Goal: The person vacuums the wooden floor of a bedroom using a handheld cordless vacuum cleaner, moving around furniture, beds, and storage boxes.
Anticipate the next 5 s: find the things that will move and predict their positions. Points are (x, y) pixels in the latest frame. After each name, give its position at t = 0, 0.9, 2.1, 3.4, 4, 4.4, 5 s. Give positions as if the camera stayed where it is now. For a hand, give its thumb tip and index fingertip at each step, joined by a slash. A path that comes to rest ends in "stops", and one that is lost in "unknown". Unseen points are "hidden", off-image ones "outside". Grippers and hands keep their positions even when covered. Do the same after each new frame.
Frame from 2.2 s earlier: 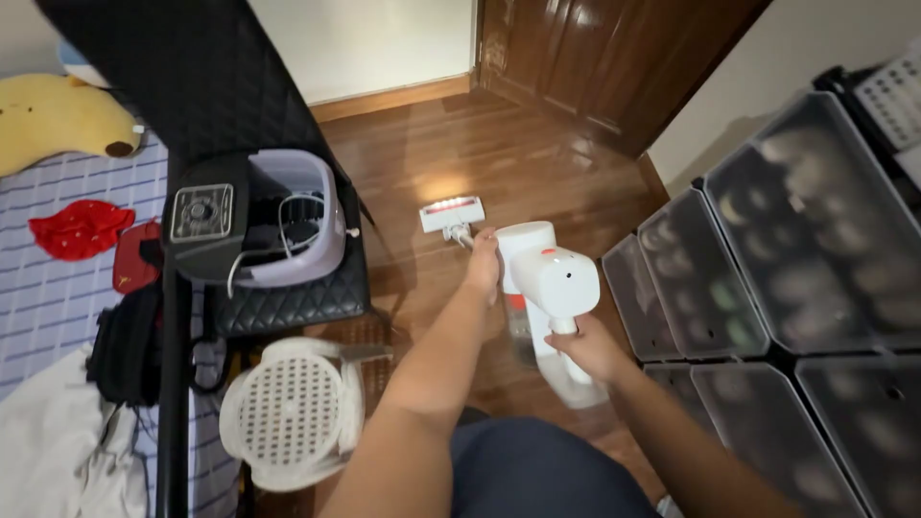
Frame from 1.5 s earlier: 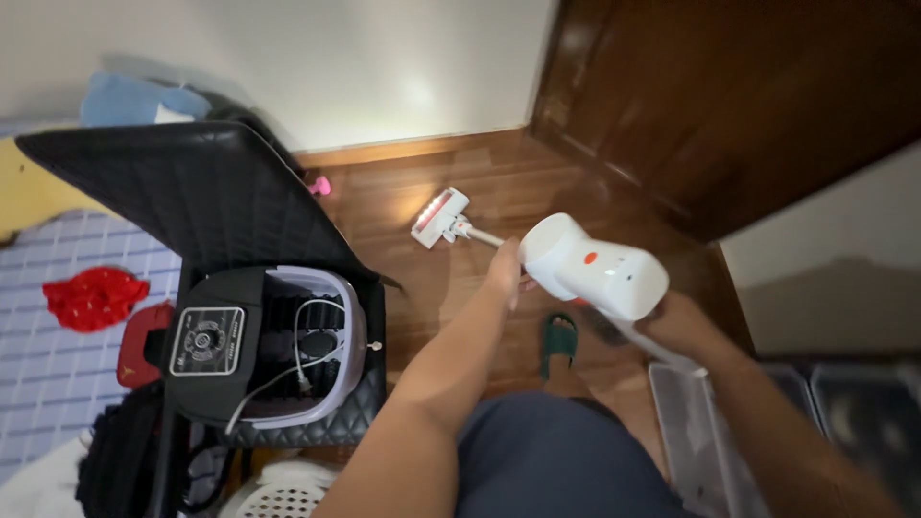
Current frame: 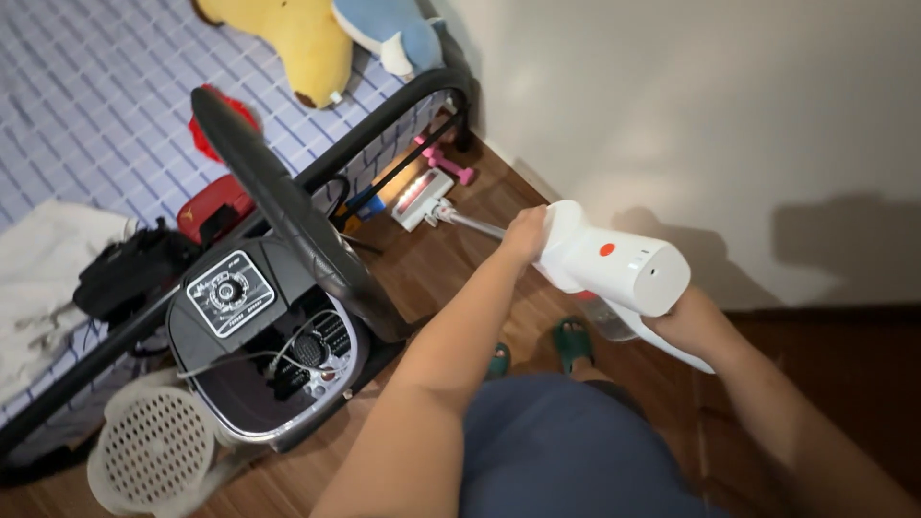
white cordless stick vacuum cleaner: (578, 255) (631, 161) (623, 148) (588, 241) (546, 492) outside outside
left hand: (537, 211)/(542, 214) (569, 192)/(574, 180) (592, 201)/(590, 173) (542, 294)/(553, 266) outside/(500, 515) outside outside
right hand: (642, 312)/(636, 280) (700, 90)/(674, 93) (653, 55)/(628, 77) (644, 149)/(620, 137) (635, 447)/(598, 418) outside outside

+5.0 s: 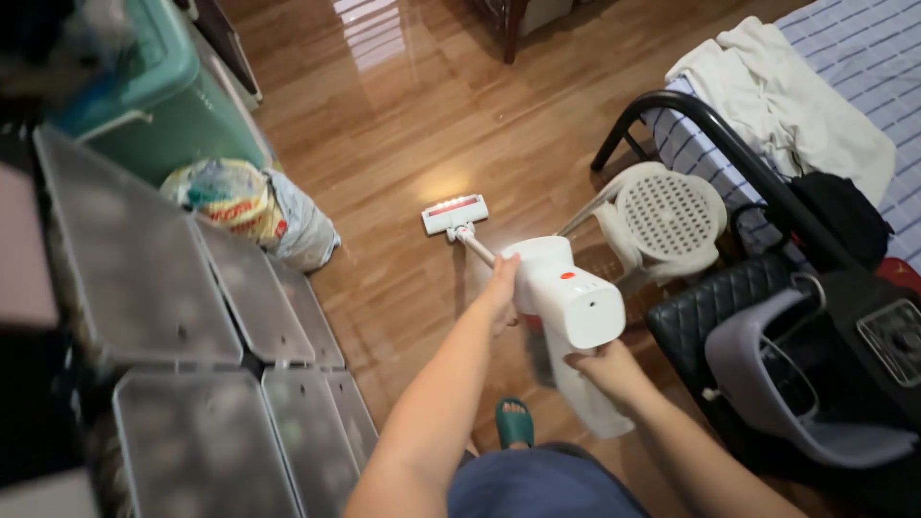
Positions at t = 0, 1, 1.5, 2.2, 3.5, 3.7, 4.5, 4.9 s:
white cordless stick vacuum cleaner: (547, 281) (464, 37) outside outside outside outside outside outside
left hand: (517, 254)/(503, 255) (464, 20)/(476, 25) outside outside outside outside outside outside
right hand: (570, 358)/(570, 334) (414, 50)/(427, 56) outside outside outside outside outside outside

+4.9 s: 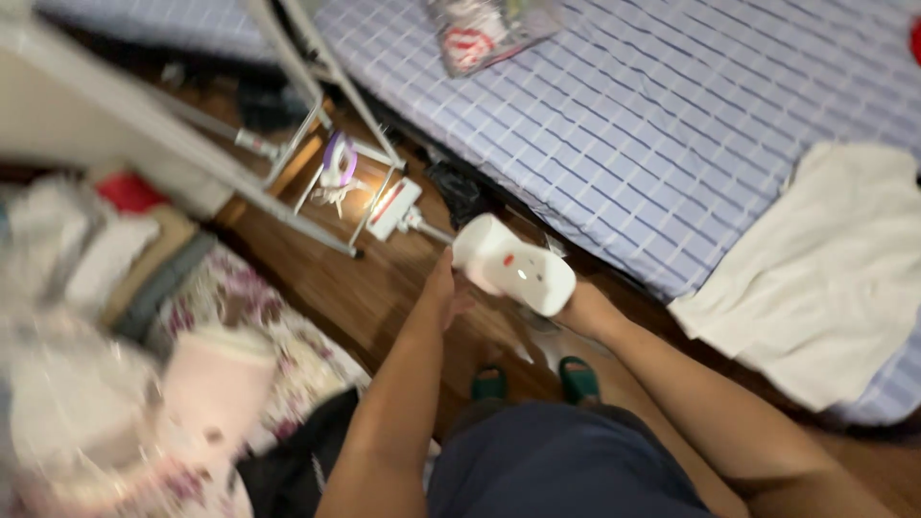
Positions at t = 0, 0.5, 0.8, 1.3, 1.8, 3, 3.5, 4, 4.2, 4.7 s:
white cordless stick vacuum cleaner: (492, 259) (578, 323) (655, 389) outside outside outside outside (505, 405) (516, 399) (640, 496)
left hand: (447, 251)/(464, 258) (544, 274)/(566, 300) (621, 330)/(636, 355) (781, 461)/(789, 491) outside outside outside (550, 459)/(517, 435) (560, 452)/(532, 433) outside
right hand: (538, 306)/(541, 284) (648, 384)/(650, 367) (750, 467)/(745, 447) outside outside outside (529, 497)/outside (463, 355)/(468, 394) (480, 348)/(485, 387) (603, 440)/(594, 465)

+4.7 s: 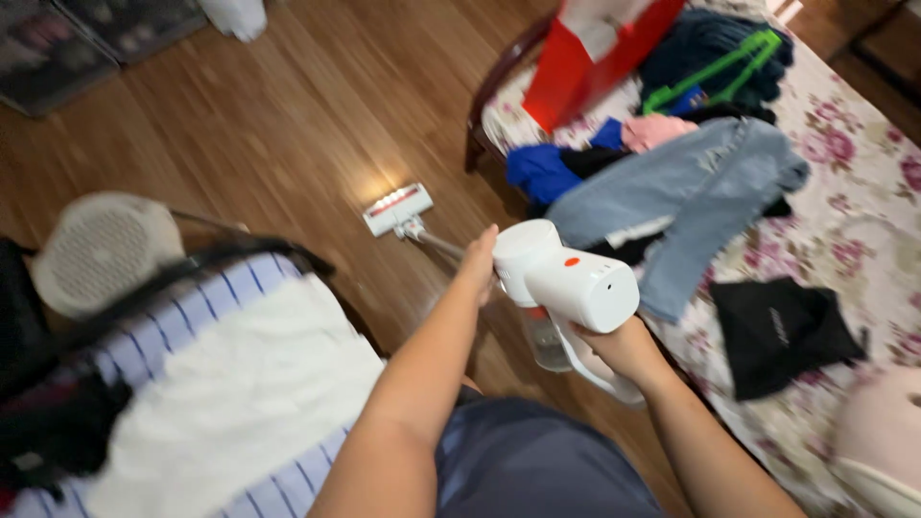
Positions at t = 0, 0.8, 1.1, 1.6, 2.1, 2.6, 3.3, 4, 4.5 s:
white cordless stick vacuum cleaner: (540, 269) (429, 71) (398, 9) outside outside outside outside outside outside
left hand: (493, 226)/(513, 236) (392, 52)/(415, 64) (366, 2)/(386, 8) outside outside outside outside outside outside
right hand: (573, 327)/(579, 304) (446, 113)/(453, 108) (411, 33)/(420, 32) outside outside outside outside outside outside

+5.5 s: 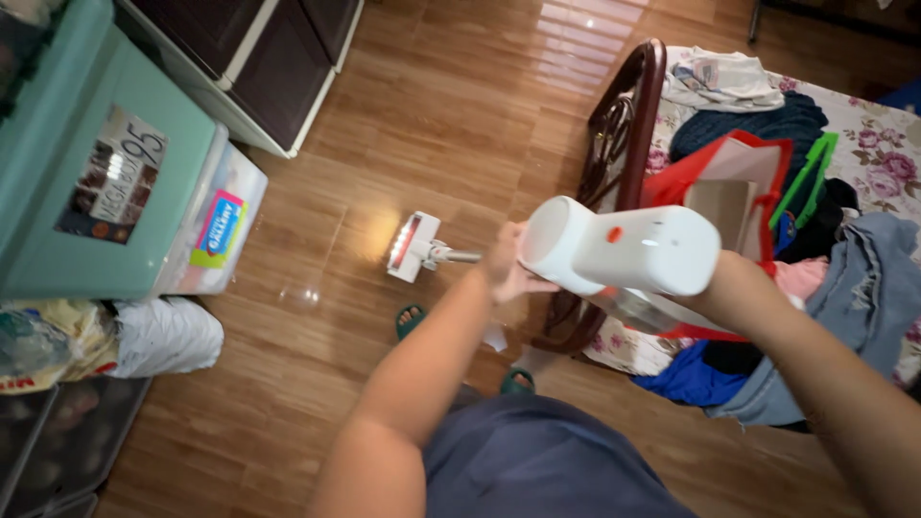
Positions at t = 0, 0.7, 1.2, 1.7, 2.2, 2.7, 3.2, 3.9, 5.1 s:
white cordless stick vacuum cleaner: (576, 246) (387, 178) (454, 145) (646, 128) (615, 111) (468, 61) (460, 36) (698, 12) outside
left hand: (528, 221)/(562, 226) (347, 155)/(375, 165) (408, 128)/(437, 136) (599, 105)/(627, 116) (566, 81)/(595, 95) (427, 36)/(456, 51) (415, 10)/(442, 29) outside outside
right hand: (675, 288)/(670, 272) (446, 210)/(447, 200) (528, 166)/(525, 156) (731, 154)/(724, 134) (679, 144)/(687, 122) (517, 93)/(516, 74) (514, 57)/(514, 45) (787, 28)/(785, 11) outside

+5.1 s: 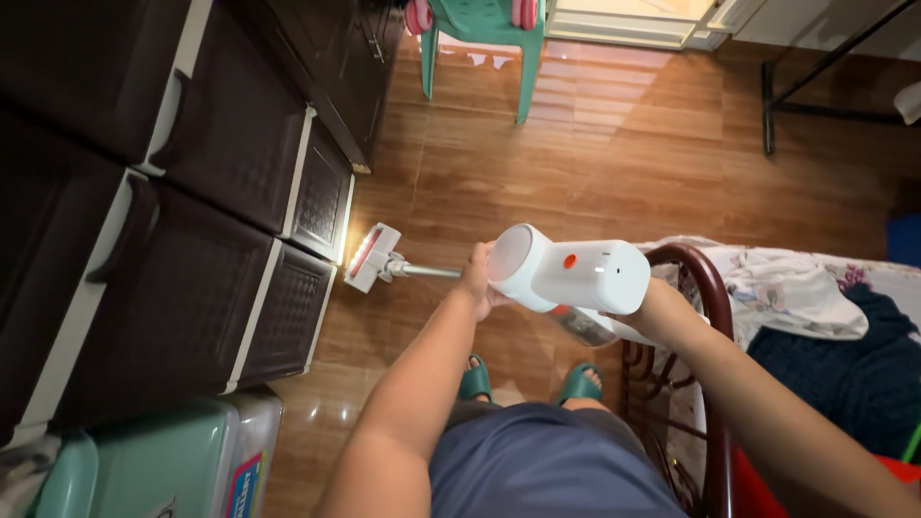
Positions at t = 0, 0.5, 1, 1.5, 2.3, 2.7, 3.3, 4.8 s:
white cordless stick vacuum cleaner: (538, 269) (649, 215) (804, 210) (643, 166) (564, 96) (713, 60) (780, 64) (651, 1)
left hand: (491, 243)/(519, 244) (598, 200)/(618, 189) (747, 184)/(775, 187) (596, 142)/(621, 151) (520, 80)/(538, 90) (665, 46)/(681, 47) (737, 36)/(770, 47) outside
right hand: (601, 312)/(602, 291) (744, 235)/(743, 218) (912, 241)/(906, 217) (719, 194)/(712, 177) (629, 96)/(621, 86) (816, 64)/(811, 46) (864, 78)/(866, 65) (725, 8)/outside

